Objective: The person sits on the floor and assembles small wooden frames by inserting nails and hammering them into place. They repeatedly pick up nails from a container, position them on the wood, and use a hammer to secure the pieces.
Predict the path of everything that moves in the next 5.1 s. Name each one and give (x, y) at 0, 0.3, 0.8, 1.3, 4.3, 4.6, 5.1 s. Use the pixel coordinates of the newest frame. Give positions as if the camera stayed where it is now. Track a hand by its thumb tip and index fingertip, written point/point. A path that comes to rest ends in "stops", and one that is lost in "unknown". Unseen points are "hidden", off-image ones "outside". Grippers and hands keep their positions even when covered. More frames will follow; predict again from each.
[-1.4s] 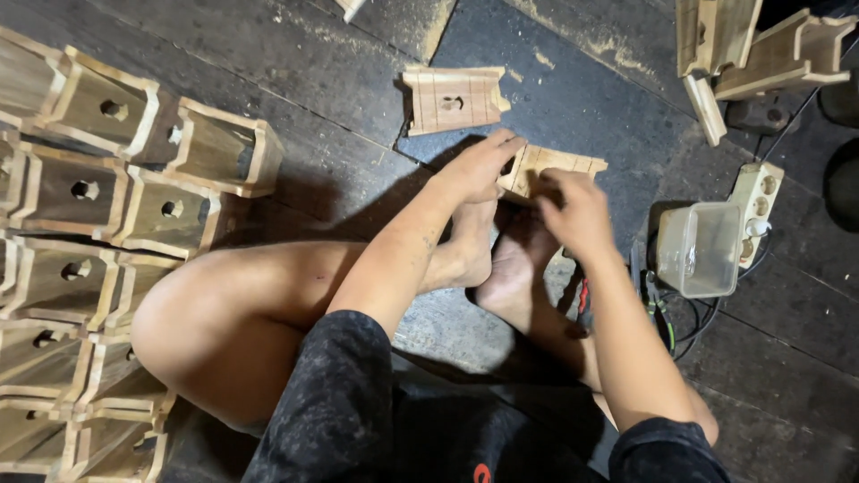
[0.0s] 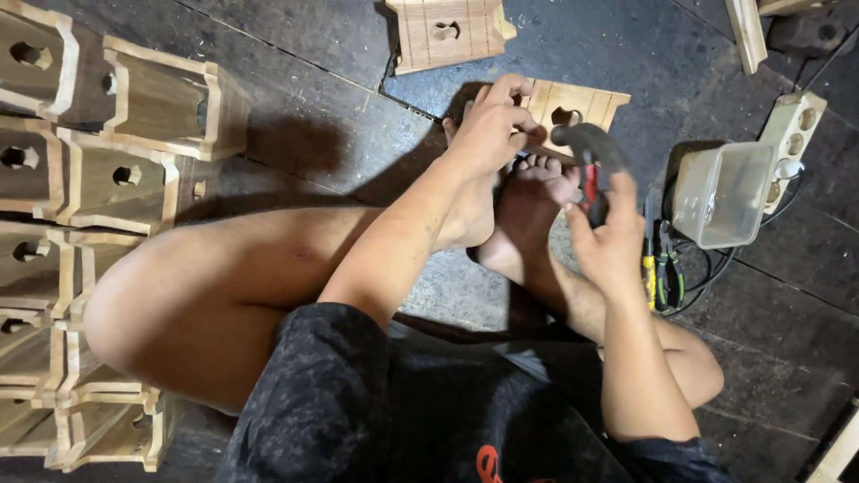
claw hammer with red and black handle: (591, 174) (569, 170) (580, 180) (607, 189) (563, 168) (567, 168) (575, 164)
left hand: (528, 140)/(531, 142) (506, 135)/(530, 140) (519, 139)/(534, 137) (503, 139)/(546, 75) (528, 126)/(530, 98) (517, 124)/(533, 92) (499, 124)/(545, 79)
right hand: (572, 207)/(604, 176) (561, 205)/(575, 159) (572, 209)/(590, 174) (592, 221)/(619, 180) (558, 202)/(572, 154) (565, 206)/(577, 155) (571, 203)/(585, 155)

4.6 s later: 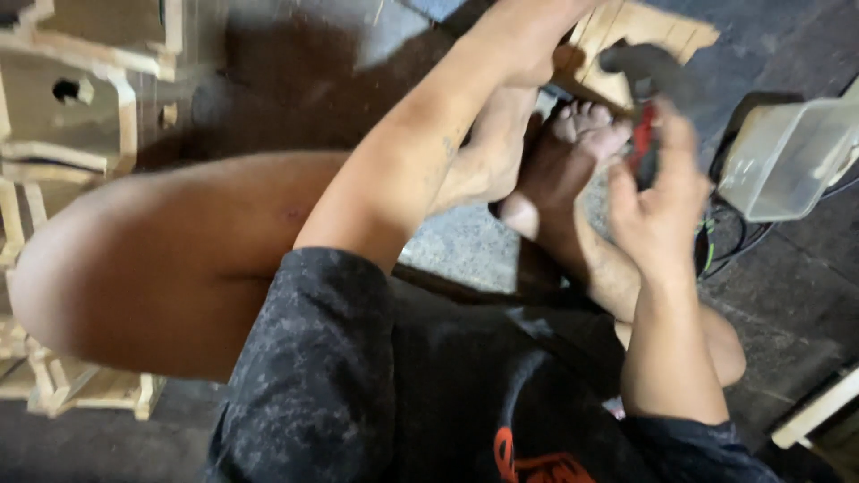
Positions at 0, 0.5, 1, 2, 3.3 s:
claw hammer with red and black handle: (646, 121) (656, 116) (664, 126) (676, 95) (656, 120)
partly assembled wooden frame: (631, 48) (629, 52) (627, 46) (658, 10) (658, 38)
left hand: (570, 51)/(598, 8) (548, 49)/outside (565, 46)/(614, 1) outside (592, 8)/outside
right hand: (624, 166)/(656, 102) (634, 164)/(666, 103) (640, 159)/(675, 109) (649, 118)/(666, 101) (619, 150)/(672, 102)

